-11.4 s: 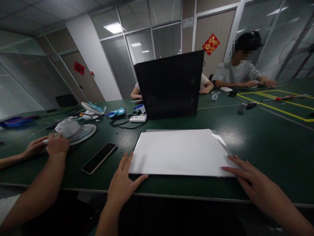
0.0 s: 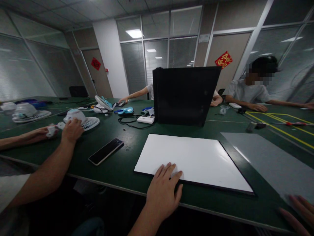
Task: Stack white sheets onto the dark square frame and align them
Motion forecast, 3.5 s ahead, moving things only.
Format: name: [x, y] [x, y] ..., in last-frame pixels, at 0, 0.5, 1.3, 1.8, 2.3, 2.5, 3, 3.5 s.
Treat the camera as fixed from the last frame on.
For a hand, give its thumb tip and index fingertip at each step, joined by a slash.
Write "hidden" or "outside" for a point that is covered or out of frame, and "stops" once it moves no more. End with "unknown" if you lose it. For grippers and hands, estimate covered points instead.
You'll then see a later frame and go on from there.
clear plastic sheet: hidden hidden [185, 159] [187, 159] [190, 158] [191, 158] [193, 158] [202, 160]
left hand: [182, 186]/[183, 173] [182, 186]/[183, 173] [180, 184]/[181, 173] [182, 182]/[178, 166] [181, 182]/[175, 166] [181, 182]/[174, 165] [177, 180]/[172, 163] [146, 166]/[136, 157]

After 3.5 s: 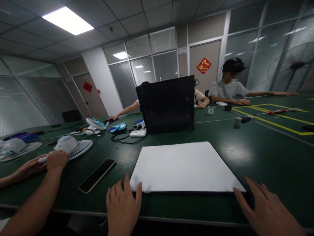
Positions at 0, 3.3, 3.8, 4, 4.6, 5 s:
opaque white sheet: [182, 167] hidden hidden hidden [294, 164] [294, 164]
clear plastic sheet: [182, 167] hidden hidden hidden [237, 155] [237, 155]
left hand: [137, 184]/[127, 175] [158, 201]/[156, 200] [168, 229]/[173, 218] [174, 219]/[179, 206] [171, 203]/[177, 191] [174, 201]/[177, 188]

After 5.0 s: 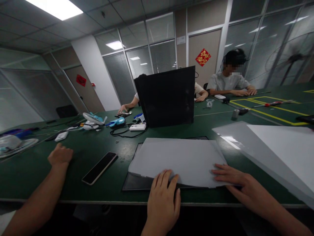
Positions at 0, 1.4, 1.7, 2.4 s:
left hand: [177, 189]/[179, 177] [175, 189]/[181, 180] [175, 190]/[181, 180] [174, 188]/[176, 171]

